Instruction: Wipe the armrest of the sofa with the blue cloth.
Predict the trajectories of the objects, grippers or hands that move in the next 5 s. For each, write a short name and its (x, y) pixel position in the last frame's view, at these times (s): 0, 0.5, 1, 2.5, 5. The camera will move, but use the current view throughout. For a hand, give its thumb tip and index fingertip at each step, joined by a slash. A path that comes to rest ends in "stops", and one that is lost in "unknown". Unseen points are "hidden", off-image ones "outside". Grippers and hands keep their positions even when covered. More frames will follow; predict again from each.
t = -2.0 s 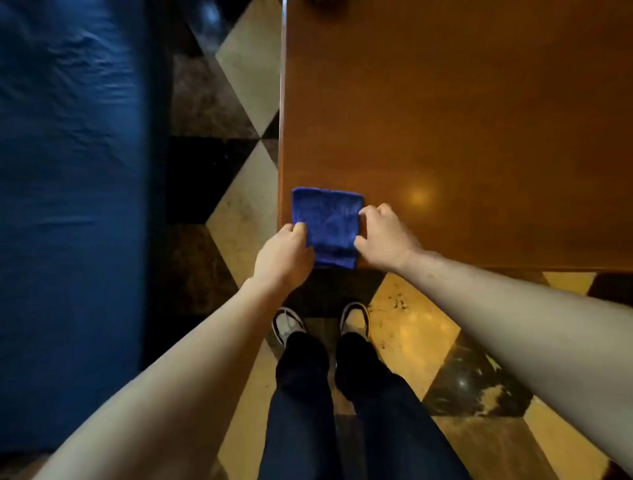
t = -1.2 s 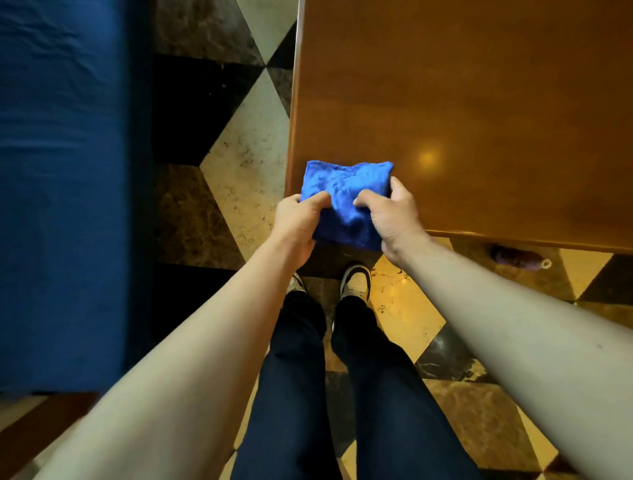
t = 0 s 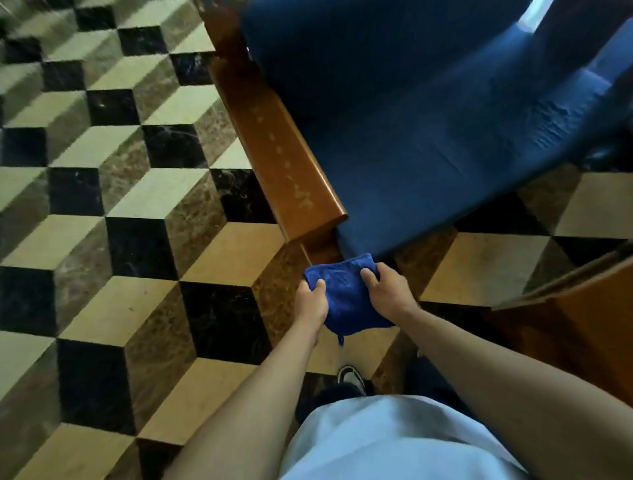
blue cloth: (346, 295) (332, 221) (325, 208) (326, 203) (268, 127)
left hand: (321, 280)/(320, 280) (319, 220)/(314, 218) (285, 215)/(283, 216) (268, 187)/(269, 197) (247, 179)/(258, 188)
right hand: (364, 267)/(364, 276) (352, 206)/(354, 208) (330, 200)/(342, 196) (301, 202)/(328, 194) (250, 140)/(248, 123)

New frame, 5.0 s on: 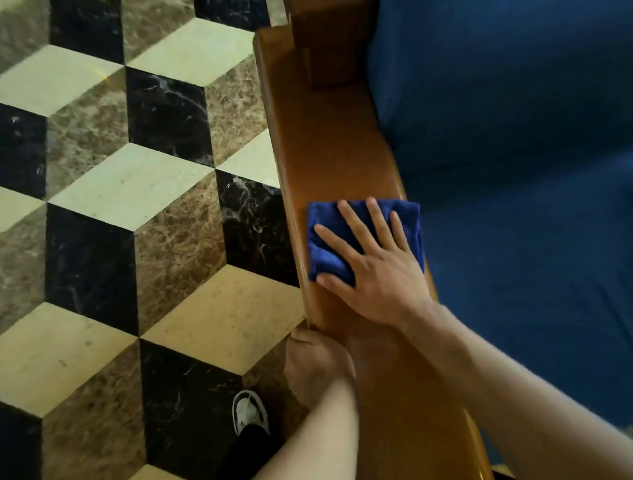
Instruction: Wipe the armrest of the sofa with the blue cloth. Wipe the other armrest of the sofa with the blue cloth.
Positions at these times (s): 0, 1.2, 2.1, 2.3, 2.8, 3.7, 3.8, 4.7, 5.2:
blue cloth: (364, 241) (328, 195) (349, 326) (377, 421) outside (353, 206) (334, 241) (167, 330) outside
left hand: (291, 333)/(305, 337) (281, 69)/(266, 87) (332, 225)/(335, 208) (349, 305)/(361, 274) (422, 411)/(430, 377) (329, 171)/(318, 167) (318, 203)/(304, 196) (158, 311)/(181, 296) outside
right hand: (318, 263)/(320, 213) (286, 219)/(294, 175) (318, 337)/(351, 291) (331, 412)/(386, 383) outside (301, 195)/(337, 170) (282, 228)/(316, 196) (212, 300)/(226, 276) outside

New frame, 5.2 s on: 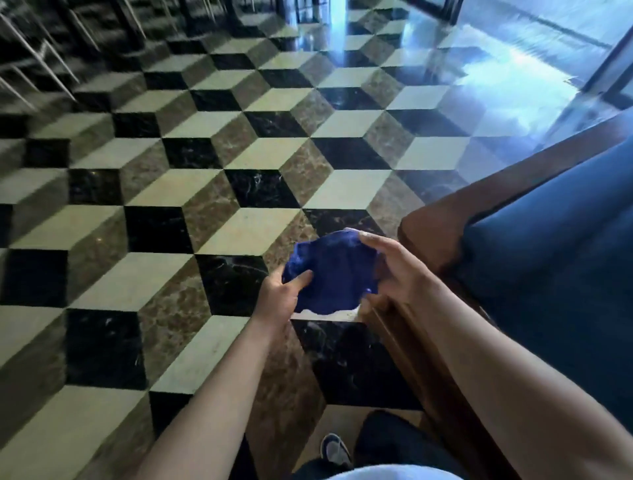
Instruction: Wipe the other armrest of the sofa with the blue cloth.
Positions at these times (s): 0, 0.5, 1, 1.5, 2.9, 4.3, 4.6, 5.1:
blue cloth: (332, 272) (310, 203) (400, 102) (496, 54) outside outside outside outside
left hand: (312, 273)/(310, 268) (299, 185)/(295, 187) (394, 89)/(393, 91) (513, 46)/(516, 47) outside outside outside outside
right hand: (356, 234)/(341, 237) (322, 183)/(320, 186) (412, 96)/(419, 100) (503, 65)/(521, 65) outside outside outside outside

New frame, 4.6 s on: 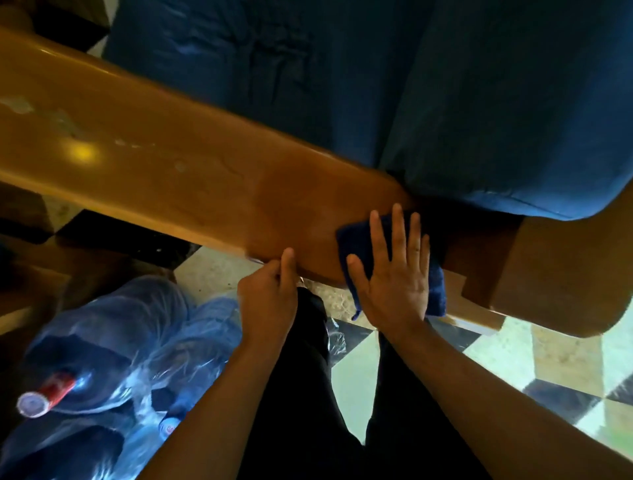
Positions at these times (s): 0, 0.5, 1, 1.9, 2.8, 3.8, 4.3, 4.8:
blue cloth: (390, 267) (342, 181) (327, 211) (298, 170) (279, 159) (162, 179) (121, 91) (8, 70)
left hand: (289, 249)/(292, 287) (265, 243)/(289, 282) (226, 239)/(260, 257) (183, 232)/(221, 227) (127, 219)/(161, 201) (37, 220)/(99, 199) (37, 211)/(86, 195) outside/(12, 166)
right hand: (357, 254)/(381, 215) (297, 140)/(315, 145) (284, 232)/(282, 187) (248, 185)/(259, 145) (228, 169)/(232, 122) (157, 230)/(104, 192) (48, 58)/(50, 34) outside

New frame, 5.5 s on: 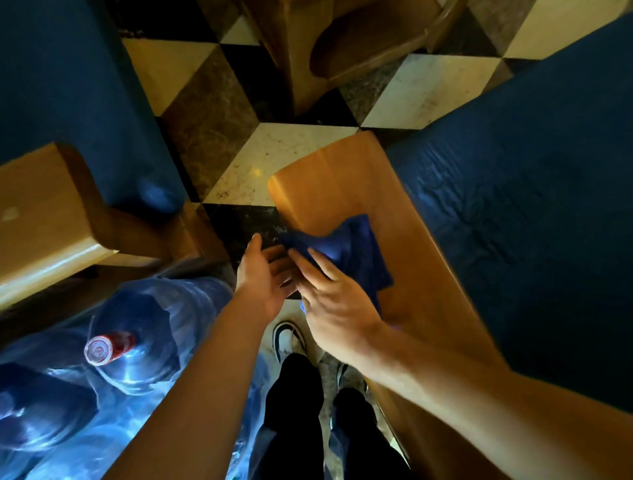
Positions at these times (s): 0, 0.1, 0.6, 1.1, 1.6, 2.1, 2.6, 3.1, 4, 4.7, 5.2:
blue cloth: (341, 262) (366, 300) (415, 276) (356, 217) (377, 178) (372, 298) (503, 395) outside (373, 278) (196, 175) (58, 220)
left hand: (259, 235)/(293, 249) (266, 236)/(300, 251) (281, 224)/(304, 230) (249, 212)/(287, 222) (280, 227)/(303, 233) (307, 174)/(288, 165) (453, 292)/(441, 264) (491, 403)/(496, 358) (300, 251)/(303, 253) (180, 154)/(199, 165) (36, 212)/(40, 209)
right hand: (307, 306)/(303, 279) (328, 331)/(317, 299) (368, 251)/(399, 217) (305, 242)/(314, 200) (351, 148)/(376, 133) (331, 321)/(333, 272) (468, 332)/(479, 332) outside (320, 294)/(323, 247) (179, 163)/(176, 160) (52, 191)/(69, 202)

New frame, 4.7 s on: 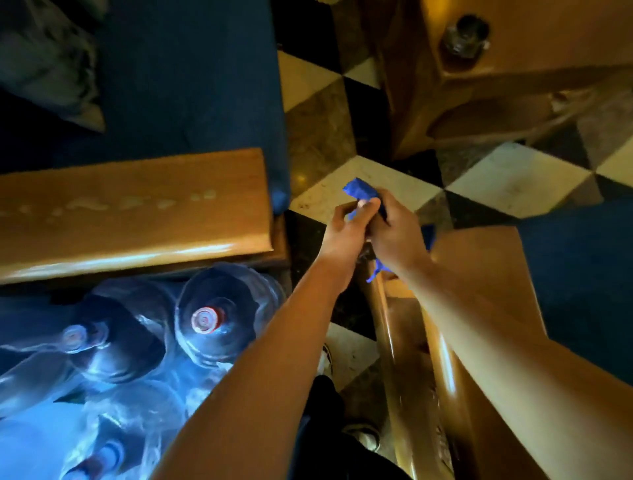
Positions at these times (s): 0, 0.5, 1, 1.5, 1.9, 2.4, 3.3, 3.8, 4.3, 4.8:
blue cloth: (376, 218) (262, 218) (247, 205) (235, 200) (182, 182) (239, 218) (183, 183) (99, 206) (188, 212) (121, 238)
left hand: (379, 202)/(374, 208) (253, 207)/(251, 204) (236, 219)/(250, 236) (212, 246)/(235, 257) (193, 256)/(201, 262) (218, 299)/(226, 275) (202, 275)/(199, 264) (208, 279)/(202, 268) (188, 293)/(195, 264) (183, 293)/(192, 257)
right hand: (369, 205)/(361, 199) (272, 196)/(268, 203) (235, 167)/(240, 170) (210, 214)/(205, 168) (151, 186)/(156, 185) (268, 255)/(229, 269) (153, 193)/(133, 166) (58, 217)/(35, 213) (217, 243)/(178, 259) (136, 280)/(93, 284)

